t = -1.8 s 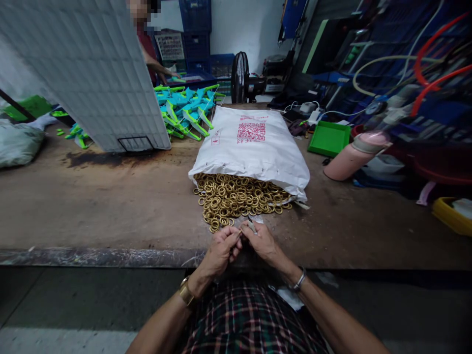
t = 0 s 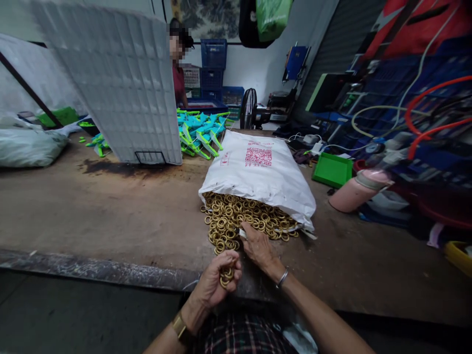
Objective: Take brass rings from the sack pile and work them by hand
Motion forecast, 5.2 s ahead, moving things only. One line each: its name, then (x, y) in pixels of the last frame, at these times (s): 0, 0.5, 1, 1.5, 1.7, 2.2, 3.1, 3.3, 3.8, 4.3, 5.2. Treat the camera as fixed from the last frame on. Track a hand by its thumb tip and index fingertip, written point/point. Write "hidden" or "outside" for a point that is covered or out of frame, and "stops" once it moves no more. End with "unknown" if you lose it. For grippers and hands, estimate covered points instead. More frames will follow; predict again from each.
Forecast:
small metal trimming blade: (243, 233) (260, 242) (254, 248) (251, 251) (250, 249) (247, 259) (241, 246) (238, 245) (236, 245) (250, 250) (253, 250)
handful of brass rings: (226, 276) (229, 273) hidden hidden hidden hidden (214, 268) (212, 264) (211, 262) hidden hidden
brass ring: hidden (243, 246) (240, 255) (240, 251) (240, 252) (240, 255) hidden hidden hidden hidden hidden
left hand: (233, 257)/(236, 257) (235, 249)/(235, 252) (238, 251)/(238, 257) (242, 254)/(241, 263) (241, 254)/(240, 262) (241, 252)/(240, 261) (219, 250)/(219, 252) (216, 249)/(218, 249) (215, 241)/(216, 251) (235, 250)/(238, 254) (238, 254)/(236, 263)
right hand: (245, 235)/(239, 228) (246, 240)/(247, 243) (242, 246)/(243, 253) (241, 248)/(244, 257) (240, 247)/(242, 258) (248, 262)/(242, 263) (239, 247)/(237, 245) (235, 246)/(234, 243) (236, 250)/(231, 247) (237, 249)/(240, 261) (243, 248)/(242, 256)

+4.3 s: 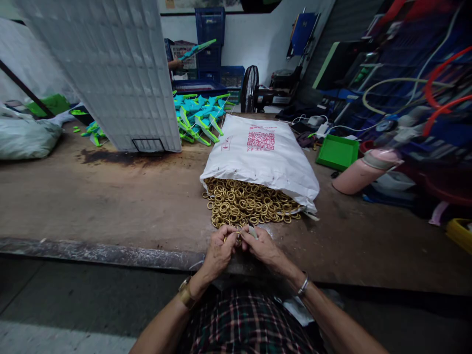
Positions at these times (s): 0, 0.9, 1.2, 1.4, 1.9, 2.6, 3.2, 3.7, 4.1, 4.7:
small metal trimming blade: (252, 232) (255, 232) (246, 240) (245, 242) (256, 229) (260, 229) (257, 233) (257, 234) (249, 242) (246, 236)
left hand: (238, 232)/(241, 236) (241, 236)/(240, 244) (242, 236)/(239, 245) (240, 237)/(238, 246) (230, 233)/(231, 243) (235, 235)/(232, 242) (245, 238)/(245, 245) (246, 237)/(247, 246) (245, 234)/(243, 245) (241, 238)/(239, 250)
right hand: (240, 231)/(243, 243) (246, 230)/(245, 238) (250, 248)/(241, 243) (250, 250)/(239, 244) (254, 230)/(251, 228) (251, 231)/(250, 232) (245, 231)/(249, 242) (248, 231)/(249, 242) (252, 247)/(244, 247) (252, 242)/(246, 238)

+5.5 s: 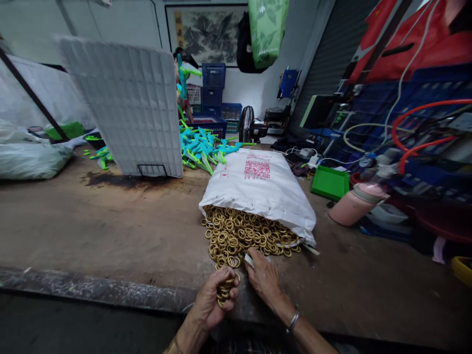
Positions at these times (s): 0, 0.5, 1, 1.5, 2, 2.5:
small metal trimming blade: (249, 261) (256, 265) (268, 268) (264, 270) stops
handful of brass rings: (224, 291) (227, 279) hidden hidden hidden hidden
brass ring: hidden (244, 269) (254, 280) (253, 274) stops
left hand: (229, 270)/(232, 274) (240, 271)/(241, 274) (254, 280)/(259, 283) (254, 274)/(256, 285) (255, 273)/(254, 282) (252, 272)/(248, 282)
right hand: (250, 261)/(245, 258) (247, 265)/(246, 266) (255, 272)/(255, 271) (253, 269)/(258, 279) stops

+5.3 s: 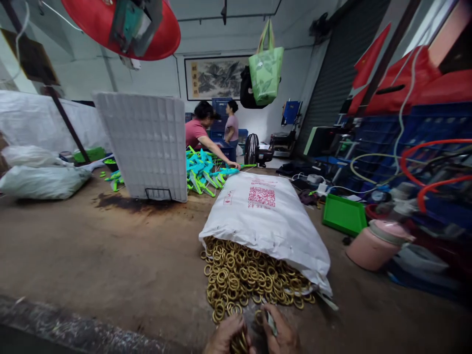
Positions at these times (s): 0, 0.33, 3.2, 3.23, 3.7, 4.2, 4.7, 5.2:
small metal trimming blade: (271, 323) (270, 323) hidden hidden hidden (271, 321) (269, 320) (259, 334)
left hand: (243, 315)/(245, 331) (250, 325)/(248, 331) unknown

